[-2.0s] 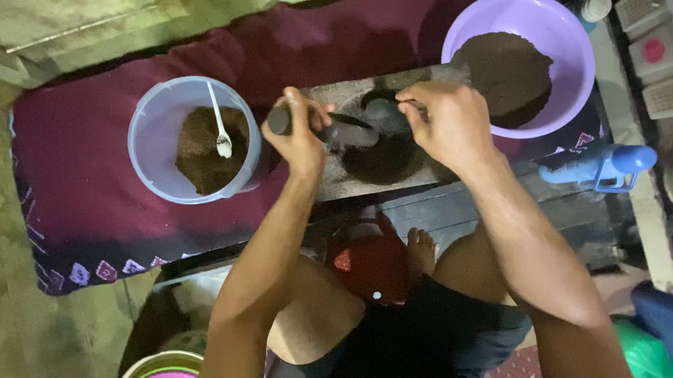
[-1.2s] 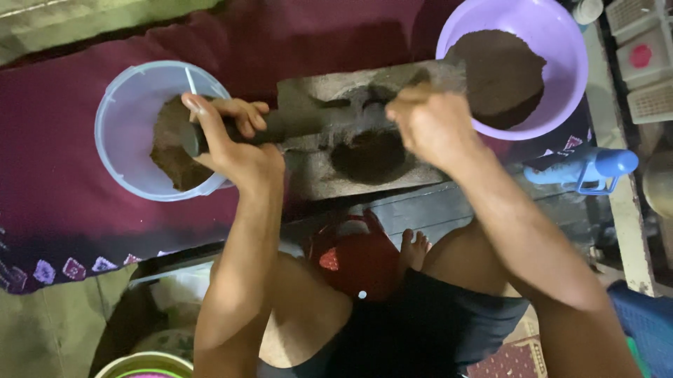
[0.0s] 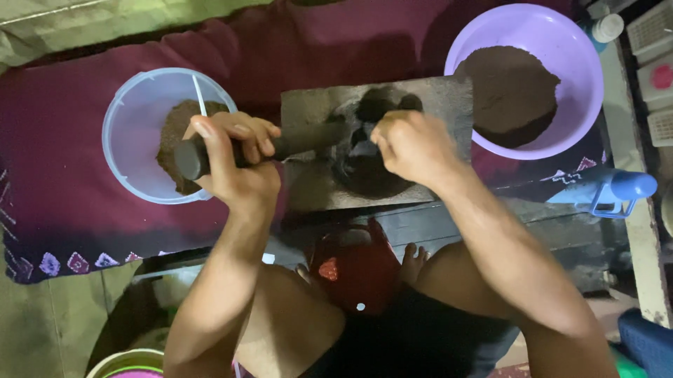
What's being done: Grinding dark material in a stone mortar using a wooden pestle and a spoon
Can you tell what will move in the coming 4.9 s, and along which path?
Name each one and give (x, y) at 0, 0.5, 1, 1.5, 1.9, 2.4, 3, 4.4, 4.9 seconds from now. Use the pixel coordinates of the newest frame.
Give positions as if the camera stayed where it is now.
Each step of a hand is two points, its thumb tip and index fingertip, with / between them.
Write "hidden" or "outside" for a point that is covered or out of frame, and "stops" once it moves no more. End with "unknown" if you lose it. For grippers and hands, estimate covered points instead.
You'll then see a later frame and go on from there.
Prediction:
dark wooden pestle: (273, 144) (275, 145) (283, 146) (282, 147) (281, 149) (290, 146) (347, 147) (337, 154) (351, 154)
metal spoon: (373, 148) (365, 165) (384, 157) (379, 148) (395, 149) (392, 145) (452, 103) (405, 36) (405, 33)
left hand: (198, 120)/(247, 142) (207, 119)/(251, 144) (224, 117)/(262, 141) (226, 113)/(267, 146) (232, 116)/(266, 145) (256, 110)/(282, 142) (364, 117)/(365, 146) (329, 119)/(346, 163) (356, 126)/(361, 167)
right hand: (379, 137)/(388, 153) (373, 162)/(383, 176) (394, 149)/(404, 167) (381, 155)/(394, 164) (396, 142)/(415, 156) (402, 146)/(406, 161) (491, 85)/(473, 94) (425, 70)/(419, 58) (419, 62)/(420, 57)

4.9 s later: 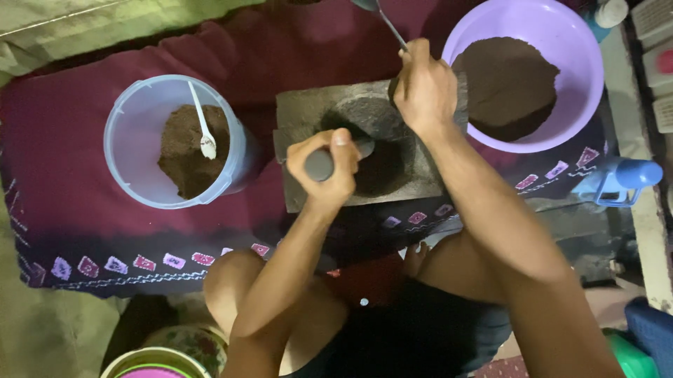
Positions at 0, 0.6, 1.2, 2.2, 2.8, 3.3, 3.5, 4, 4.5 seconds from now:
dark wooden pestle: (339, 156) (340, 161) (342, 159) (352, 158) (342, 158) (338, 154) (323, 168) (337, 161) (356, 160)
left hand: (341, 129)/(350, 168) (352, 134)/(352, 171) (353, 136)/(347, 171) (376, 134)/(361, 164) (363, 131)/(352, 167) (366, 126)/(347, 162) (340, 148)/(334, 182) (367, 134)/(356, 166) (387, 136)/(367, 166)

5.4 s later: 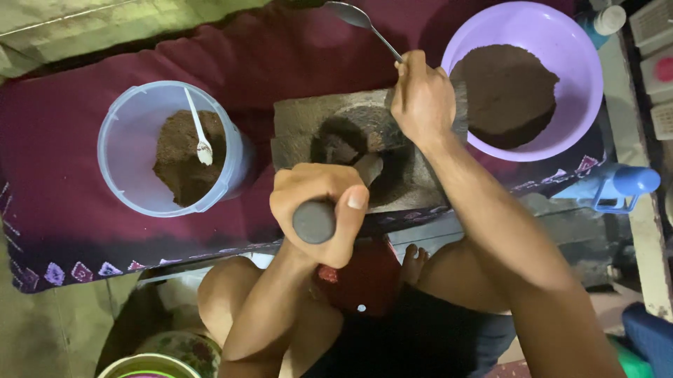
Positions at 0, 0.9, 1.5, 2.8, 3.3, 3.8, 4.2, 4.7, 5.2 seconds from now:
dark wooden pestle: (339, 197) (332, 175) (322, 184) (350, 204) (330, 185) (333, 185) (332, 177) (335, 172) (341, 179)
left hand: (362, 184)/(335, 217) (363, 154)/(350, 185) (358, 168)/(335, 194) (389, 194)/(350, 212) (361, 173)/(346, 201) (345, 166)/(332, 198) (364, 156)/(344, 184) (370, 154)/(349, 178) (377, 163)/(344, 187)

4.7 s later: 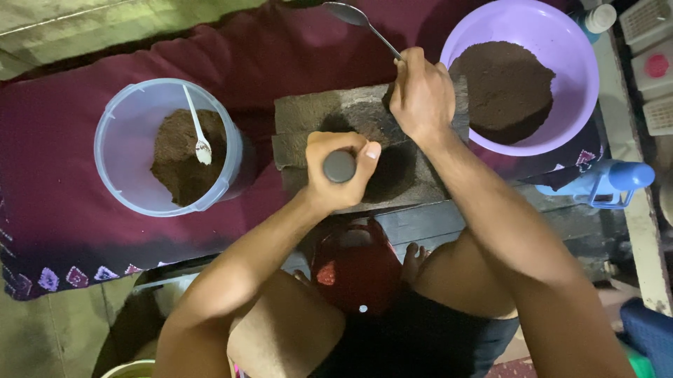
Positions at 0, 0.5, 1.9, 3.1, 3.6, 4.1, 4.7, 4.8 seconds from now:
dark wooden pestle: (342, 164) (348, 170) (273, 155) stops
metal spoon: (381, 37) (379, 37) (412, 139) (405, 145) (397, 165) (409, 144) (408, 140) (403, 151)
left hand: (377, 144)/(355, 171) (386, 153)/(351, 179) (186, 119)/(196, 142) (181, 120)/(191, 141) (183, 125)/(194, 145) (180, 125)/(191, 148) (179, 121)/(190, 142) (178, 119)/(190, 141)
right hand: (402, 64)/(404, 65) (403, 63)/(402, 64) (430, 151)/(428, 157) (423, 175)/(428, 179) (409, 168)/(408, 174) (422, 164)/(430, 179) (423, 160)/(415, 161) (431, 155)/(420, 154)

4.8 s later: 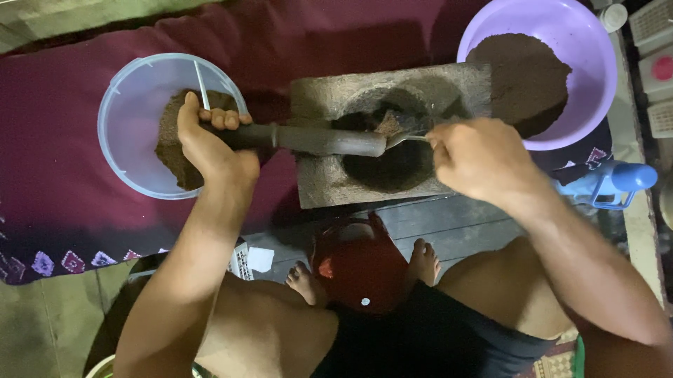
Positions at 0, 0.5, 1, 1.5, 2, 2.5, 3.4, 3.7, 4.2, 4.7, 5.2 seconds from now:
metal spoon: (426, 138) (436, 120) (425, 134) (425, 133) (427, 128) (427, 125) (425, 132) (422, 132) (424, 132) (427, 123) (420, 122)
left hand: (193, 94)/(205, 118) (192, 97)/(203, 119) (182, 87)/(206, 117) (180, 88)/(206, 117) (177, 88)/(205, 114) (175, 85)/(201, 115) (175, 90)/(203, 117) stops
right hand: (456, 142)/(443, 141) (444, 144)/(441, 153) (432, 152)/(428, 156) (435, 148)/(432, 153) (435, 153)/(437, 156) (435, 146)/(438, 154) (437, 143)/(440, 154) (433, 147)/(442, 161) (435, 156)/(442, 169) (434, 152)/(449, 161) (430, 147)/(441, 151)

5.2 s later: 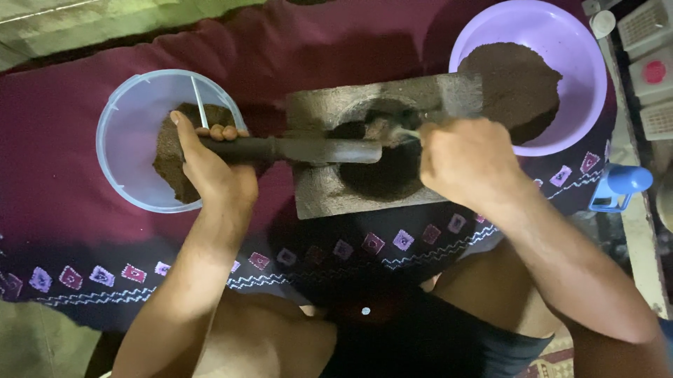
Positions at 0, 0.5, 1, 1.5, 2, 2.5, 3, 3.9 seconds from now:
metal spoon: (417, 134) (421, 129) (417, 145) (412, 140) (415, 150) (415, 154) (425, 145) (401, 137)
left hand: (177, 109)/(203, 133) (176, 108)/(202, 133) (205, 122)/(200, 129) (202, 122)/(206, 134) (204, 123)/(206, 133) (200, 120)/(204, 131) (188, 120)/(209, 149) (165, 106)/(183, 144)
right hand: (428, 159)/(439, 162) (430, 161)/(441, 162) (430, 170)/(442, 177) (423, 169)/(434, 167) (429, 171)/(433, 163) (430, 174)/(437, 171) (442, 177)/(454, 174) (423, 144)/(419, 145)

